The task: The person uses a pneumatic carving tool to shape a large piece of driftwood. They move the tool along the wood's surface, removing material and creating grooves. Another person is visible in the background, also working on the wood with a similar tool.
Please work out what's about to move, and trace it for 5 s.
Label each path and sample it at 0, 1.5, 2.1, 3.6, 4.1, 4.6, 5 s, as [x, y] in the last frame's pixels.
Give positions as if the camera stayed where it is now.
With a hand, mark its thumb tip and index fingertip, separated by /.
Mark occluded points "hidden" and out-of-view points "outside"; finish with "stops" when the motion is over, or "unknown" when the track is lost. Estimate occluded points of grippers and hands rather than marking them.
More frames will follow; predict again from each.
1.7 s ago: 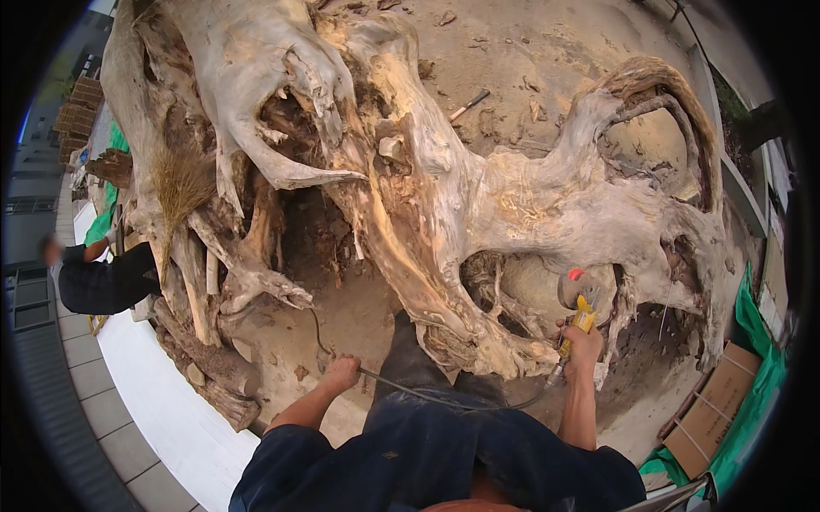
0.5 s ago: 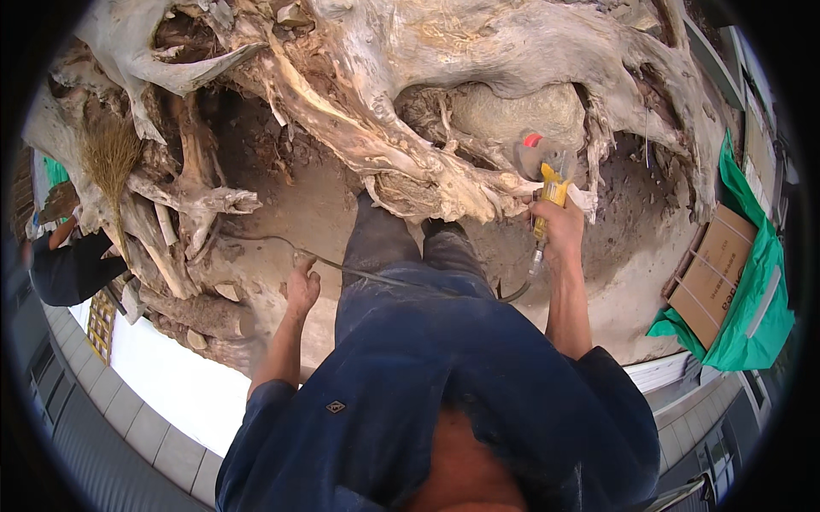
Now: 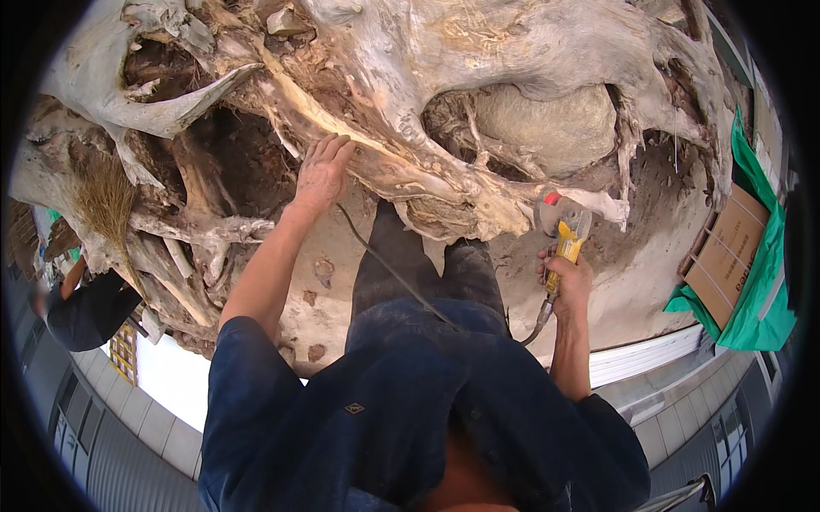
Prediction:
yellow pneumatic grinder with red brush head: [571, 236] [503, 97] [434, 134] [408, 147] [399, 146] [400, 145] [391, 142]
black air hose: [384, 264] [403, 220] [384, 239] [373, 233] [366, 230] [365, 229] [358, 227]
left hand: [338, 165]/[351, 142] [492, 201]/[487, 184] [456, 126]/[470, 122] [416, 129]/[430, 128] [408, 127]/[420, 125] [405, 127]/[420, 123] [399, 122]/[412, 118]
right hand: [551, 260]/[553, 248] [516, 141]/[503, 119] [458, 145]/[463, 130] [439, 141]/[438, 133] [431, 137]/[432, 130] [429, 137]/[431, 129] [423, 133]/[425, 126]

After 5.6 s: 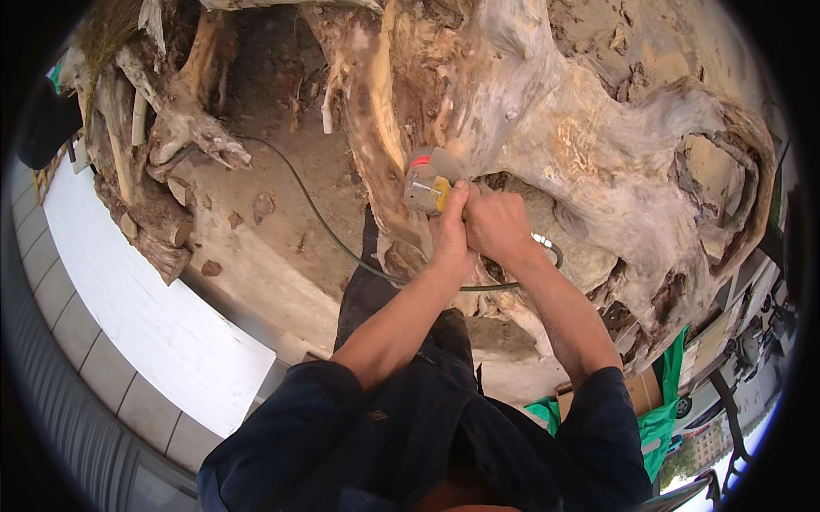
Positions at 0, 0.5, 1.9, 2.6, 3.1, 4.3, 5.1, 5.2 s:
yellow pneumatic grinder with red brush head: [434, 191] [425, 186] [425, 174] [422, 163] [421, 158] [431, 168] [432, 157] [430, 158]
left hand: [458, 184]/[470, 185] [446, 177]/[462, 179] [447, 168]/[462, 168] [445, 152]/[460, 151] [446, 151]/[460, 151] [456, 162]/[466, 161] [460, 152]/[469, 154] [456, 151]/[468, 150]
right hand: [468, 210]/[474, 201] [460, 202]/[465, 196] [461, 198]/[468, 186] [458, 180]/[465, 172] [457, 179]/[466, 169] [467, 187]/[474, 178] [465, 180]/[471, 163] [465, 176]/[469, 158]

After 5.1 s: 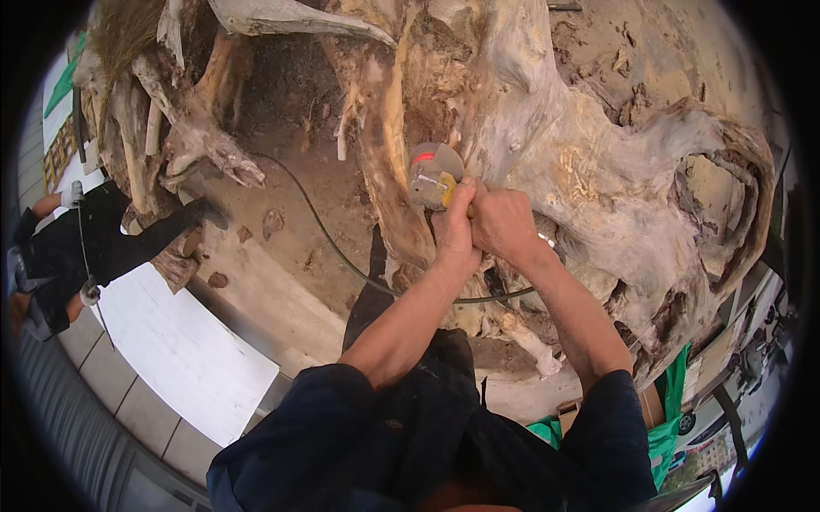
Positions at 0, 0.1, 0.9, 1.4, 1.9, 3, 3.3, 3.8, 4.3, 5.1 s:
yellow pneumatic grinder with red brush head: [439, 186] [437, 186] [431, 174] [430, 158] [431, 162] [434, 174] [429, 161] [501, 161] [556, 228] [508, 278]
black air hose: [346, 261] [345, 261] [342, 261] [338, 258] [338, 256] [335, 255] [337, 251] [350, 283] [402, 330] [355, 268]
left hand: [466, 182]/[474, 183] [462, 181]/[473, 179] [457, 168]/[465, 171] [458, 152]/[462, 153] [460, 156]/[458, 153] [462, 160]/[465, 161] [453, 155]/[461, 155] [458, 214]/[457, 199] [394, 163]/[393, 153] [388, 289]/[389, 278]
right hand: [470, 208]/[476, 192] [470, 205]/[474, 187] [465, 194]/[470, 182] [462, 181]/[469, 170] [464, 184]/[469, 174] [463, 191]/[472, 181] [457, 180]/[465, 171] [502, 197]/[510, 180] [534, 268]/[542, 244] [476, 312]/[486, 288]

